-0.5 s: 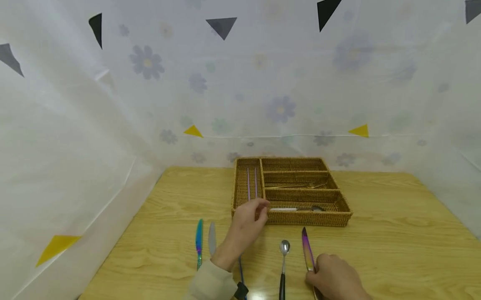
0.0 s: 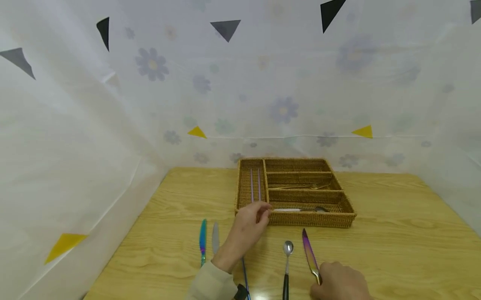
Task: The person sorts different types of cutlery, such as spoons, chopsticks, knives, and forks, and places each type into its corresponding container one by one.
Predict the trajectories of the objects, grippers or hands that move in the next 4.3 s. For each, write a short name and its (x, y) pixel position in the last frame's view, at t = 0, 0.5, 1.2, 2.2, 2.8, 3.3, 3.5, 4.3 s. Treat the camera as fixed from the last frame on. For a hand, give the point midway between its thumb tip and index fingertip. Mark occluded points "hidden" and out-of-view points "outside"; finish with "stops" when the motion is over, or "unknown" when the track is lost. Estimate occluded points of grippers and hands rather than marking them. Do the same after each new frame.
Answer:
purple iridescent knife: (313, 266) (311, 265) (317, 261) (306, 224) (295, 221) (294, 217) (288, 208) (281, 160)
left hand: (273, 211) (275, 214) (277, 219) (300, 249) (297, 253) (294, 237) (289, 223) (277, 165)
right hand: (325, 294) (326, 290) (324, 283) (304, 241) (293, 235) (295, 232) (302, 229) (317, 230)

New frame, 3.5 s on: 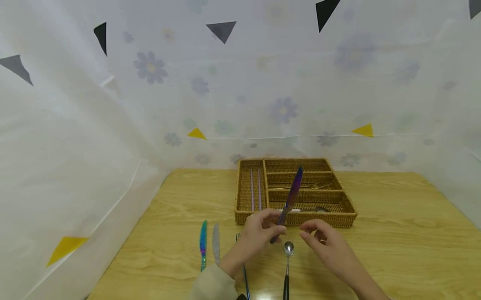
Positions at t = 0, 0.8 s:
purple iridescent knife: (287, 208) (280, 160)
left hand: (289, 224) (277, 166)
right hand: (302, 230) (318, 230)

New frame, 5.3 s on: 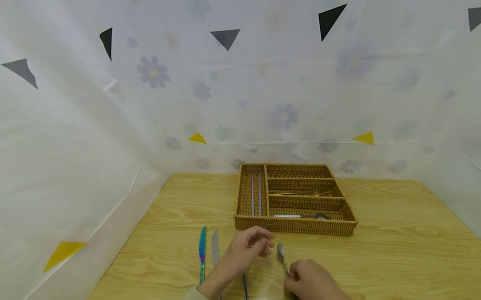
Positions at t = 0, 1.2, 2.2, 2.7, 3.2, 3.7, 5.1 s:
black-handled spoon: (287, 272) (291, 231) (304, 204) (302, 211) stops
left hand: (272, 240) (289, 244) (298, 205) (293, 213) (293, 210) (305, 199) (246, 291)
right hand: (292, 288) (294, 246) (302, 252) (306, 253) (305, 254) (302, 255) (298, 258)

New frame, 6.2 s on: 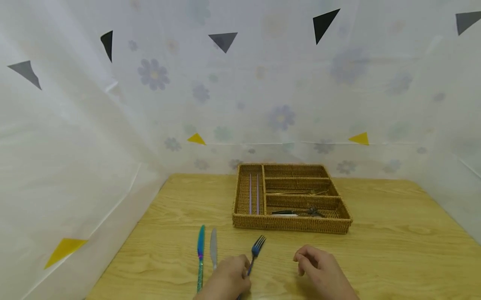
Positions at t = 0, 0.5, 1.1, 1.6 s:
blue fork: (250, 268) (258, 246) (282, 186) (294, 181)
left hand: (251, 278) (266, 243) (283, 189) (291, 184)
right hand: (296, 257) (305, 251) (311, 250) (313, 250)

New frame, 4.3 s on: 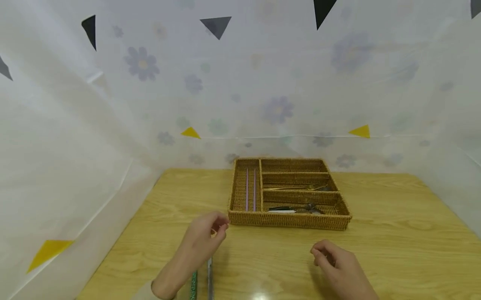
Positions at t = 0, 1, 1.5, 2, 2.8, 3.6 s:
silver knife: (210, 268) (212, 263) (219, 263) (231, 270) (261, 206) (275, 165)
left hand: (231, 226) (211, 289) (212, 288) (221, 286) (252, 215) (266, 167)

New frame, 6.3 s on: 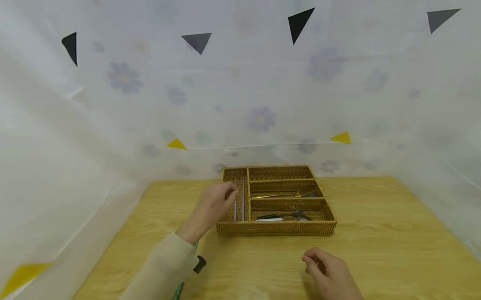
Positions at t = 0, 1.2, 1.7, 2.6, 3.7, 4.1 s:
blue-green iridescent knife: (180, 288) (184, 275) (186, 275) (189, 274) (243, 206) (263, 179)
left hand: (240, 193) (182, 291) outside (184, 294) (243, 217) (259, 184)
right hand: (304, 257) (305, 257) (304, 256) (304, 255) (303, 240) (304, 240)

